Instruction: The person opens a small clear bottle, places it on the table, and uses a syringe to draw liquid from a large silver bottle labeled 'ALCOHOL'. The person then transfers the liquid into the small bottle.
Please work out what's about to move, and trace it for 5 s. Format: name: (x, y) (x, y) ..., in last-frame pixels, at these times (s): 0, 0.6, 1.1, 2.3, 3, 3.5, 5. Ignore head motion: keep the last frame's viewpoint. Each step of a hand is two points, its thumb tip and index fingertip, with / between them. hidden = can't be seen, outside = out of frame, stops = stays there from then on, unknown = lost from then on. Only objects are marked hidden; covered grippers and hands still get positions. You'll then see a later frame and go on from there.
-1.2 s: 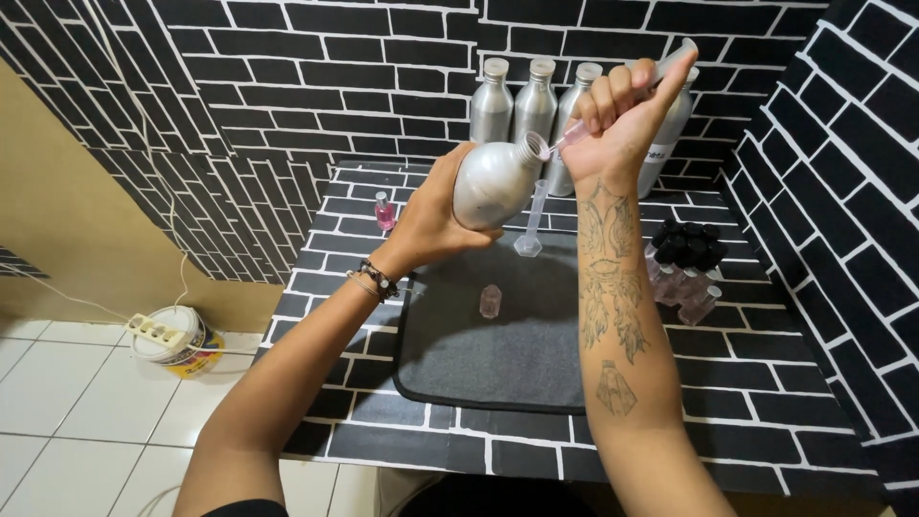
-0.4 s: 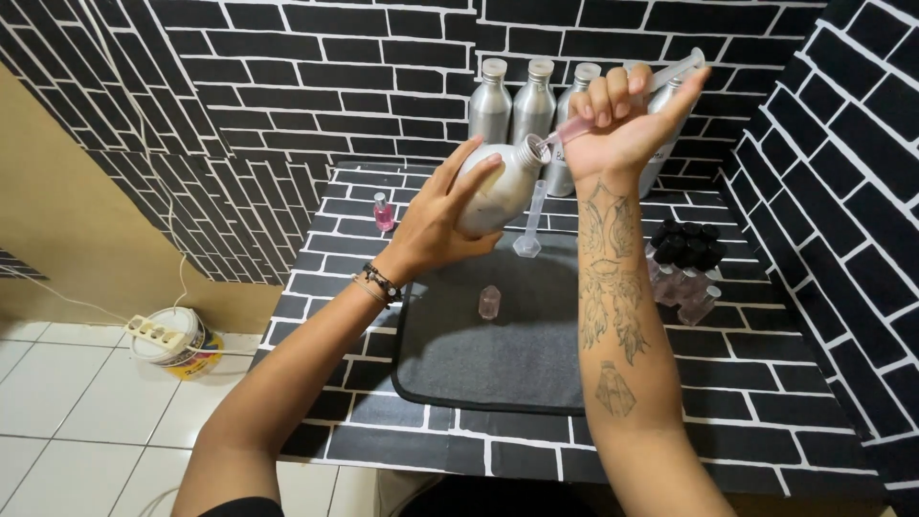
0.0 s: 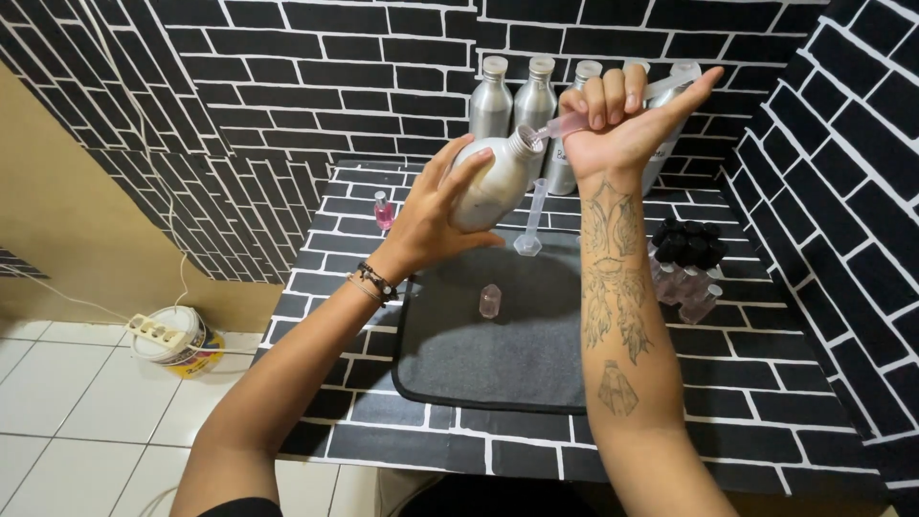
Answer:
clear plastic syringe: (617, 102) (618, 102) (615, 101) (581, 94) (611, 94) (620, 103) (598, 79)
left hand: (501, 245)/(488, 156) (498, 227)/(486, 153) (498, 226)/(487, 154) (497, 229)/(492, 159) (495, 228)/(490, 158) (487, 219)/(466, 147) (486, 222)/(463, 148)
right hand: (721, 74)/(636, 116) (711, 70)/(636, 109) (684, 71)/(629, 63) (615, 44)/(590, 40) (684, 48)/(626, 93) (730, 78)/(643, 116) (650, 43)/(627, 31)

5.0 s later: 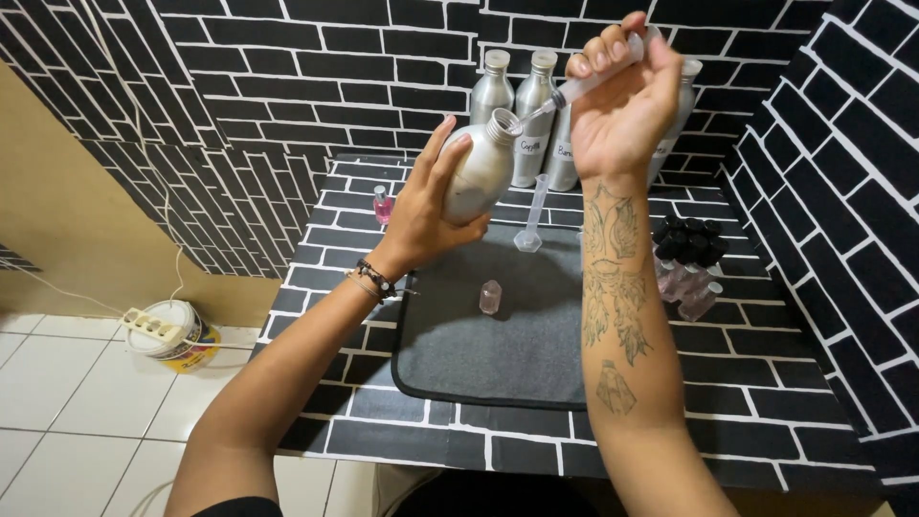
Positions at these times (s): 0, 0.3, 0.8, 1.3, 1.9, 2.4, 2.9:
large open silver bottle: (480, 167) (487, 171) (485, 169) (480, 166) (485, 170) (496, 176) (492, 175)
clear plastic syringe: (602, 73) (613, 76) (633, 86) (626, 94) (598, 88) (593, 92) (590, 94)
left hand: (486, 217)/(464, 142) (490, 219)/(473, 147) (488, 216)/(470, 145) (486, 218)/(465, 142) (488, 218)/(470, 146) (494, 224)/(487, 154) (493, 224)/(483, 152)
right hand: (655, 37)/(632, 24) (663, 35)/(635, 34) (710, 47)/(651, 67) (721, 61)/(651, 85) (661, 55)/(627, 44) (640, 42)/(614, 42) (648, 42)/(605, 58)

